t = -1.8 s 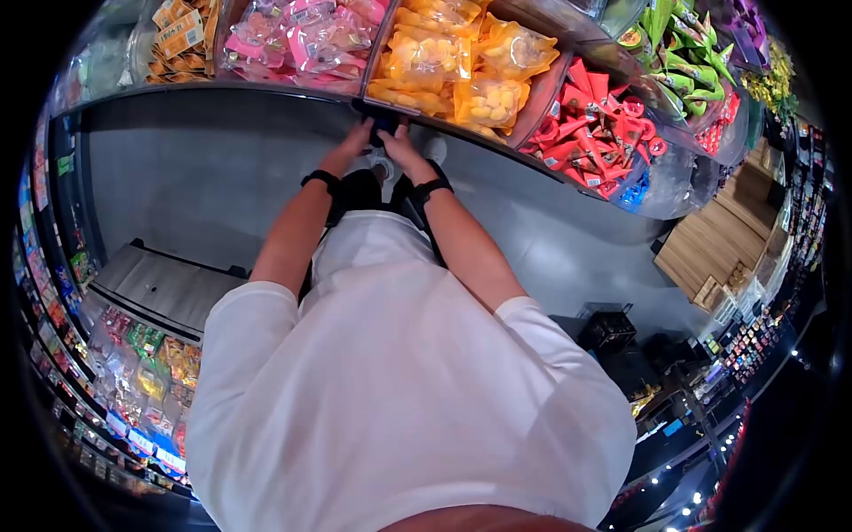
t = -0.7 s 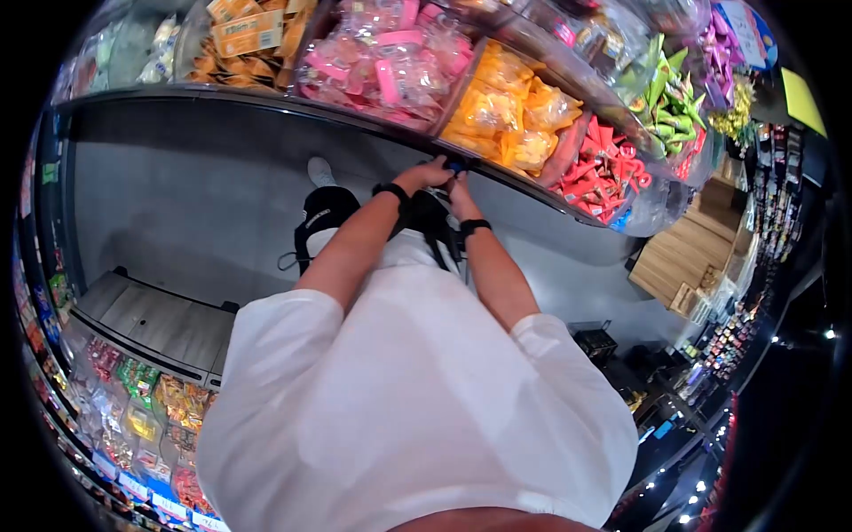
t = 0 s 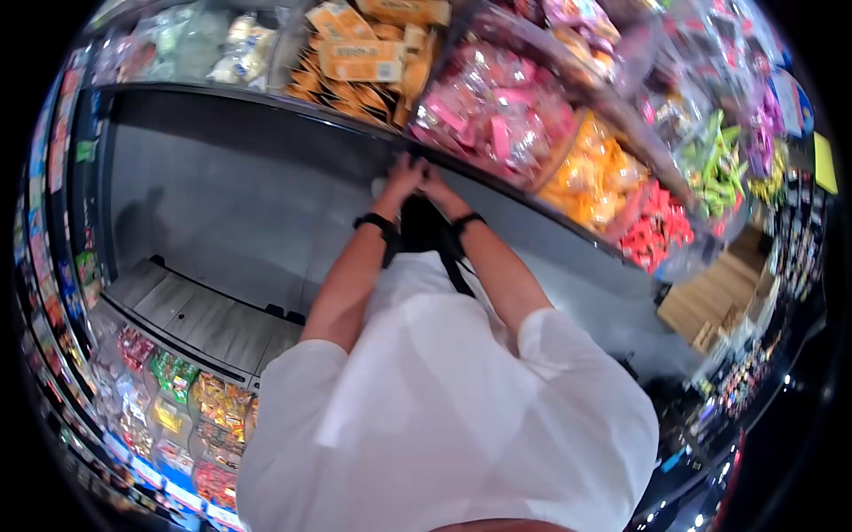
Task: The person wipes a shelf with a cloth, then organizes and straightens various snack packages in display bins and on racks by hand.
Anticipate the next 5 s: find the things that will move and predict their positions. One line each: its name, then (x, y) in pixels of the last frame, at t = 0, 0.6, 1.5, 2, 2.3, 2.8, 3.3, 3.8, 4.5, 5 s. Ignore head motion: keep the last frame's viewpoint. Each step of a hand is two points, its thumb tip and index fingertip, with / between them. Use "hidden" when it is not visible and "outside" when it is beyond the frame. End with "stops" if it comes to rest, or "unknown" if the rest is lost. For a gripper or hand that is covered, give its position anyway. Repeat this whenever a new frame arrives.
blue and gray cleaning cloth: (418, 166) (456, 182) (189, 133) (93, 104) (100, 77) (111, 87) (84, 86) (73, 92) (75, 83) hidden
left hand: (423, 157)/(406, 151) (453, 172)/(453, 171) (156, 135)/(162, 119) (76, 126)/(71, 123) (101, 96)/(91, 93) (109, 91)/(109, 79) (89, 96)/(94, 87) unknown
right hand: (408, 171)/(411, 158) (443, 187)/(450, 181) (235, 140)/(232, 119) (105, 95)/(104, 99) (97, 81)/(100, 76) (112, 93)/(114, 81) (77, 86)/(81, 80) (82, 91)/(86, 82) unknown

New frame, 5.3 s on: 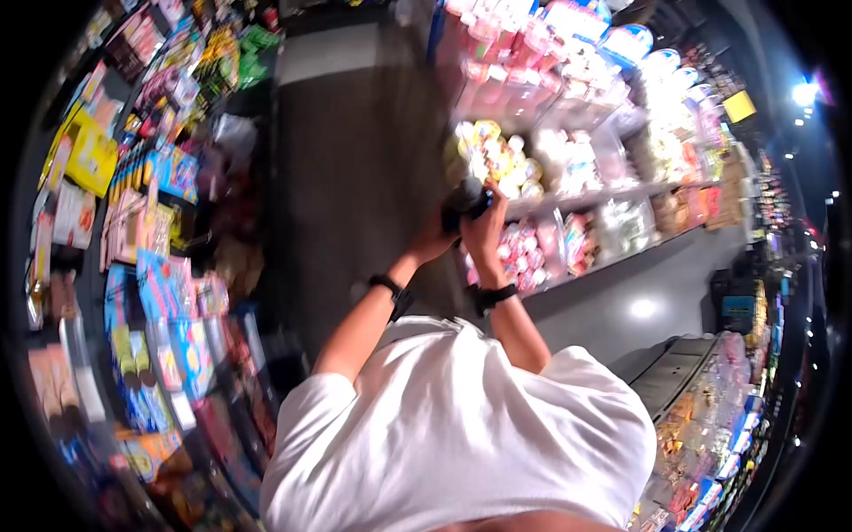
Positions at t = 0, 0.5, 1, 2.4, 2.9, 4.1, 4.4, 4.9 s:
blue and gray cleaning cloth: (466, 203) (449, 138) (386, 71) outside outside outside outside outside
left hand: (465, 234)/(457, 206) (454, 183)/(453, 183) (393, 78)/(394, 75) outside outside outside outside (428, 3)/outside
right hand: (473, 214)/(487, 187) (459, 144)/(465, 121) (389, 67)/(393, 48) outside outside outside outside outside

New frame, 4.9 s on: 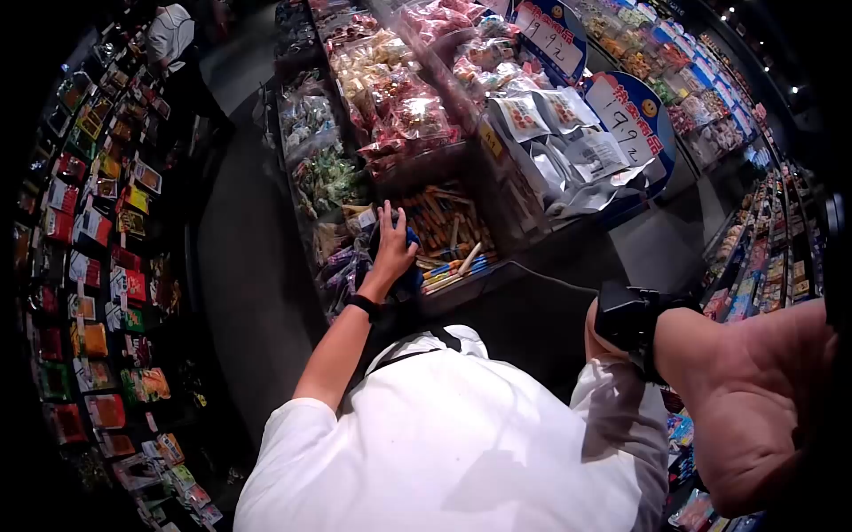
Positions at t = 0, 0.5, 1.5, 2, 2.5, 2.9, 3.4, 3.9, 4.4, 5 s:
blue and gray cleaning cloth: (399, 263) (407, 251) (227, 425) (167, 448) (114, 393) (100, 409) (71, 363) (79, 366) stops
left hand: (414, 244)/(402, 209) (418, 276)/(408, 245) (223, 443)/(218, 437) (195, 475)/(185, 474) (139, 419)/(137, 419) (98, 413)/(104, 412) (69, 378)/(64, 381) (72, 363)/(76, 360) (77, 363)/(81, 373) (81, 370)/(81, 376)

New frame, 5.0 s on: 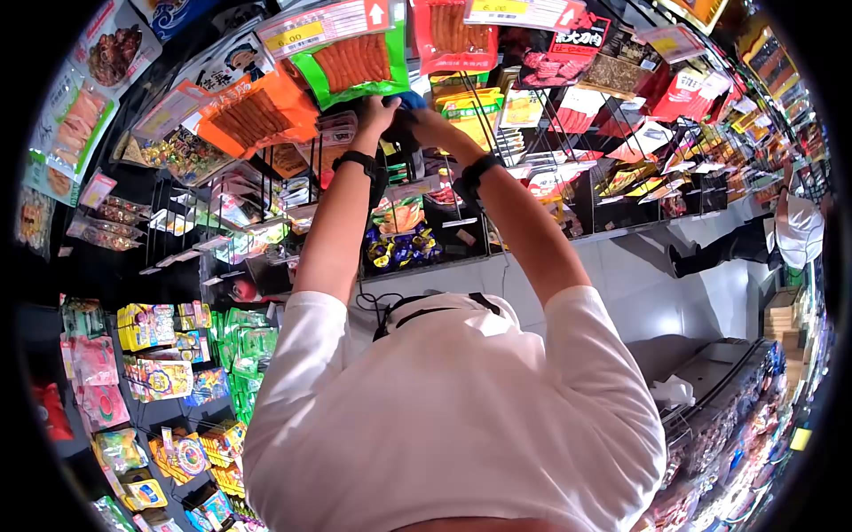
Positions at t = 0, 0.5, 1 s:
blue and gray cleaning cloth: (403, 117) (438, 101) (514, 115)
left hand: (400, 102)/(388, 92) (391, 125)/(382, 119) (475, 139)/(472, 124)
right hand: (404, 133)/(406, 126) (478, 81)/(472, 70) (561, 98)/(555, 79)

